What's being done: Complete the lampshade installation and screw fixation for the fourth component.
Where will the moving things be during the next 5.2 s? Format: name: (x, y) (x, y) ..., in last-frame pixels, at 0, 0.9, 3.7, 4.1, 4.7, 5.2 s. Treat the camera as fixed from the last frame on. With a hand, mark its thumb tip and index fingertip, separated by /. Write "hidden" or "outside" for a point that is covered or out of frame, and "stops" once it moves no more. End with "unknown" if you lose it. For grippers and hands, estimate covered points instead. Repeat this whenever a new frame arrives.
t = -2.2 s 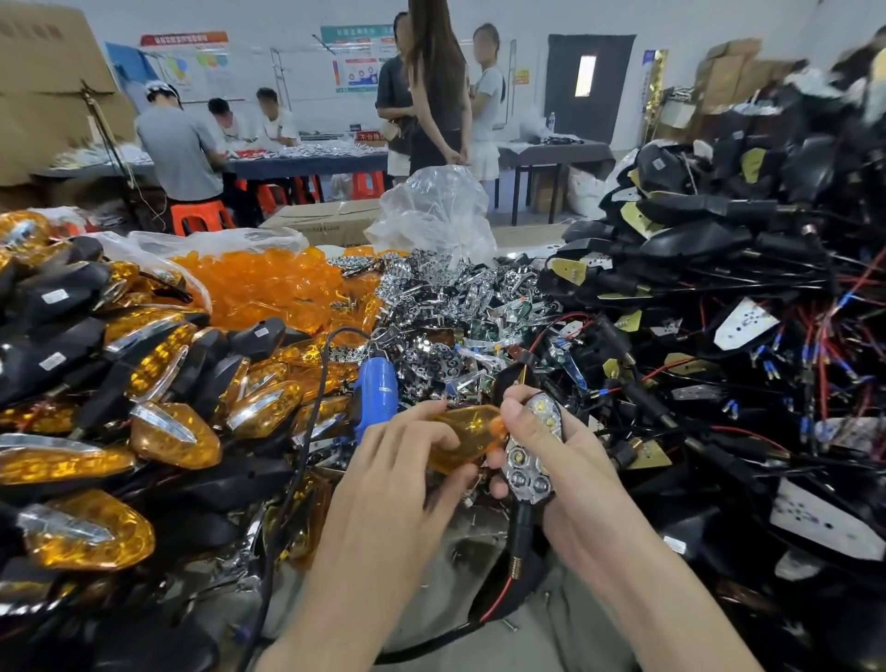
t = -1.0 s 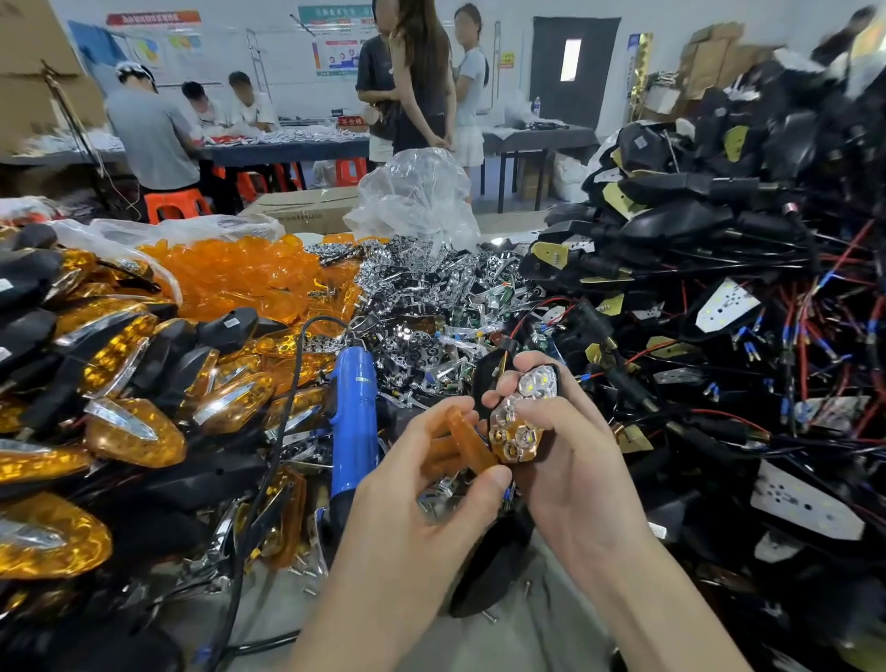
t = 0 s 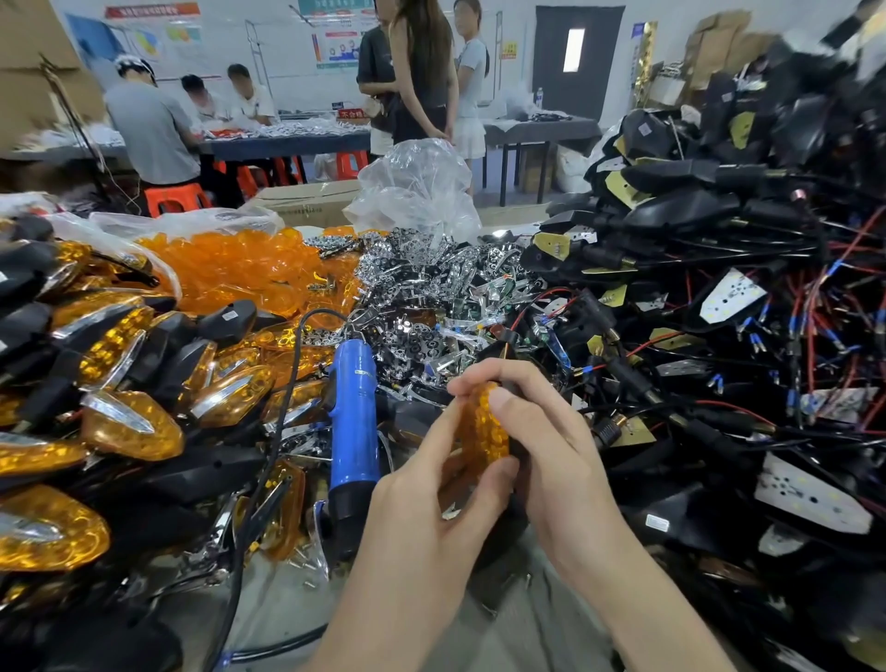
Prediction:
black turn-signal housing with reflector and cable: (504, 432) (473, 436) hidden hidden hidden (588, 429)
amber lampshade lens: (486, 424) (461, 420) hidden hidden hidden (596, 409)
left hand: (511, 470)/(498, 389) (477, 442)/(469, 396) unknown
right hand: (490, 397)/(458, 387) (496, 385)/(448, 363) unknown

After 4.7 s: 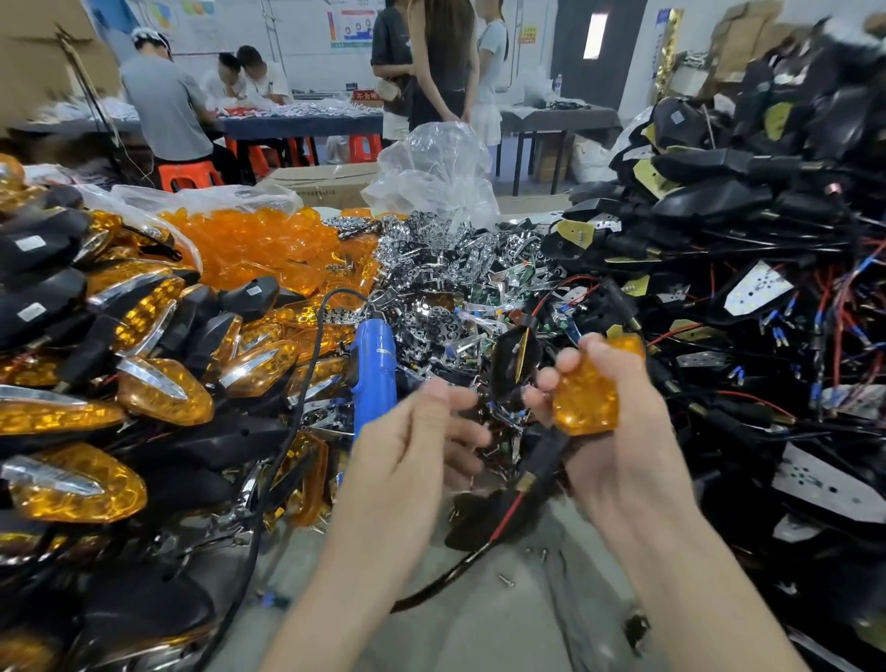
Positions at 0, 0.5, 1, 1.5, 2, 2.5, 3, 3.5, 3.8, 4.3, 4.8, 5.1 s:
black turn-signal housing with reflector and cable: hidden (612, 412) (598, 428) (601, 425) (600, 424) (603, 422) (554, 435) (539, 432) (536, 433) (533, 436) (537, 430) (535, 426)
amber lampshade lens: hidden (620, 392) (604, 410) (607, 405) (606, 404) (609, 404) (556, 415) (540, 415) (536, 417) (535, 420) (537, 410) (531, 408)
chrome trim strip: hidden hidden hidden hidden hidden hidden (442, 390) (471, 374) (480, 383) (475, 401) (482, 401) (492, 384)

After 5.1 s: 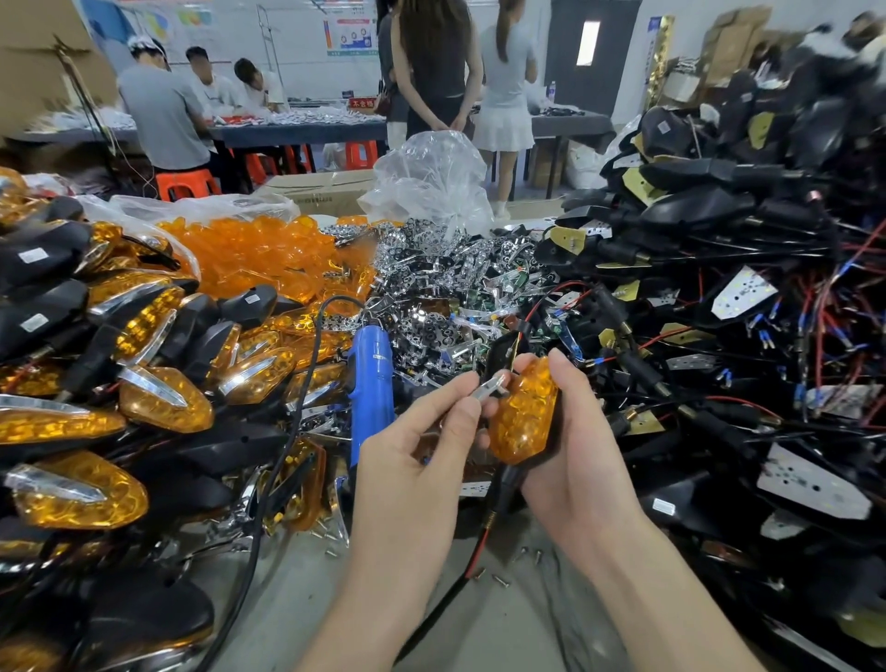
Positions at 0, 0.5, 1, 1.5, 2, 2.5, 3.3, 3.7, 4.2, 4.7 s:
black turn-signal housing with reflector and cable: (527, 430) (523, 429) (524, 433) (534, 444) (550, 446) (552, 439) (522, 400) (566, 421) (593, 409) (582, 410)
amber lampshade lens: (523, 412) (516, 413) (514, 414) (526, 426) (545, 422) (548, 416) (500, 386) hidden hidden hidden
chrome trim strip: (485, 389) (491, 392) (499, 397) (513, 409) (522, 425) (524, 421) hidden hidden hidden hidden
left hand: (475, 401)/(485, 376) (486, 405)/(491, 369) (491, 408)/(498, 382) (503, 421)/(523, 392) (498, 427)/(514, 402) (552, 480)/(517, 401) (531, 443)/(510, 405) (521, 431)/(549, 491) (510, 535)/(527, 523) (518, 532)/(511, 527)
right hand: (545, 349)/(507, 363) (549, 355)/(501, 363) (543, 352)/(492, 366) (541, 358)/(516, 375) (563, 348)/(536, 372) (572, 345)/(553, 374) (524, 356)/(500, 356) (556, 362)/(542, 395) (586, 347)/(580, 349) (605, 334)/(564, 356)

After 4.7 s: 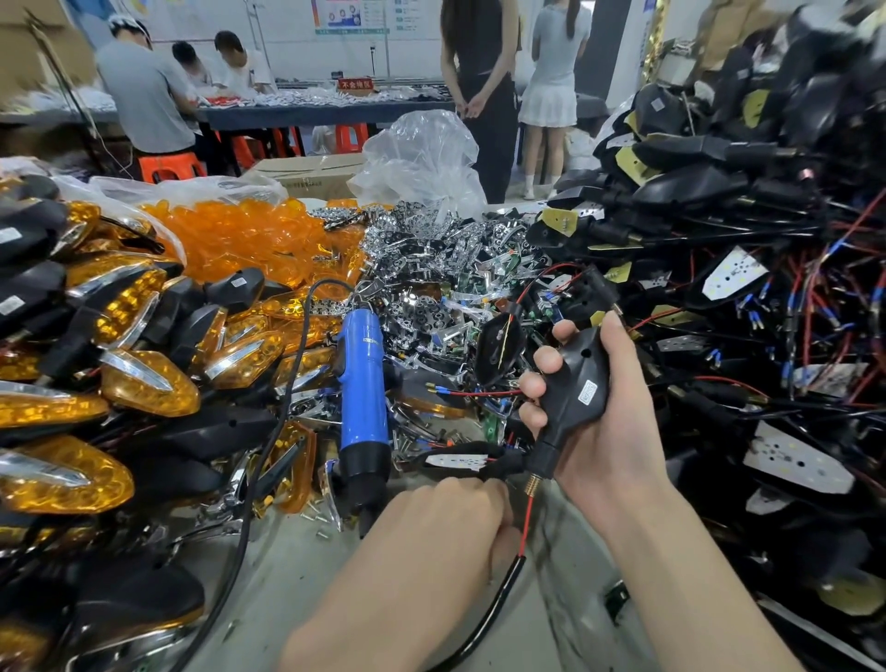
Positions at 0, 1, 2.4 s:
black turn-signal housing with reflector and cable: (574, 388) (500, 409) (545, 402)
left hand: (510, 510)/(503, 505) (488, 368)/(496, 369) (422, 383)/(417, 351)
right hand: (598, 312)/(556, 334) (525, 347)/(477, 372) (570, 340)/(539, 361)

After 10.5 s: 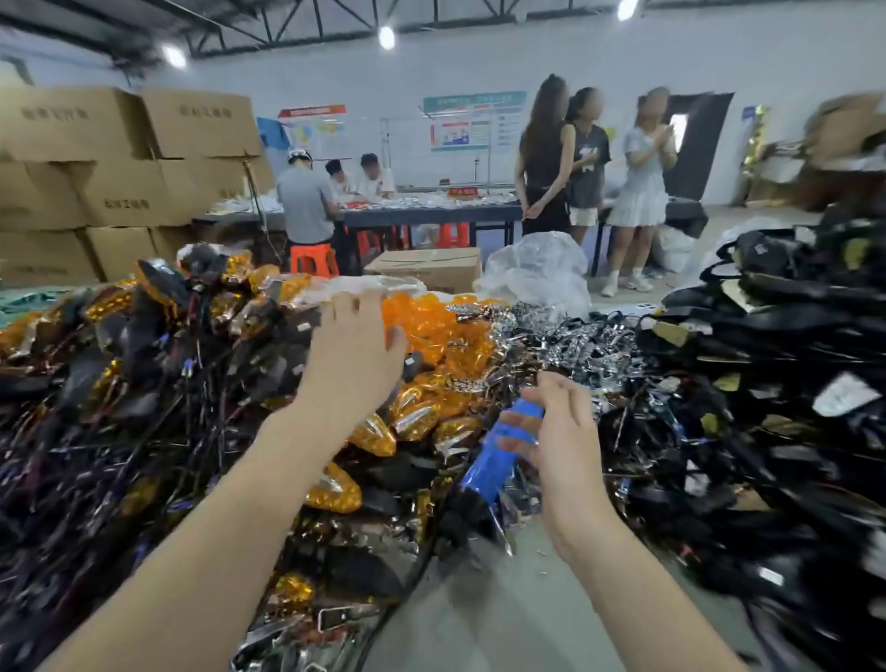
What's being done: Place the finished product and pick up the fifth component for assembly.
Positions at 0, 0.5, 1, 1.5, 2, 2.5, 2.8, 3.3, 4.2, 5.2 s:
black turn-signal housing with reflector and cable: (299, 260) (295, 301) stops
amber lampshade lens: (314, 253) (308, 295) stops
black turn-signal housing with wires: hidden hidden hidden (612, 450) (587, 451) (552, 432) (523, 435) (528, 457) (549, 452) (554, 463)
left hand: (395, 323)/(379, 291) (646, 526)/(633, 459) (647, 513)/(649, 489) (611, 452)/(605, 434) (603, 436)/(596, 409) (595, 431)/(568, 404) (550, 444)/(528, 406) (543, 463)/(533, 430) (552, 465)/(553, 439) (557, 480)/(564, 458)
right hand: (544, 382)/(535, 377) (653, 453)/(645, 433) (678, 455)/(658, 439) (664, 455)/(660, 426) (649, 448)/(644, 431) (665, 442)/(666, 420) (644, 444)/(646, 412) (628, 454)/(633, 446) (645, 472)/(647, 467) (627, 480)/(617, 464)

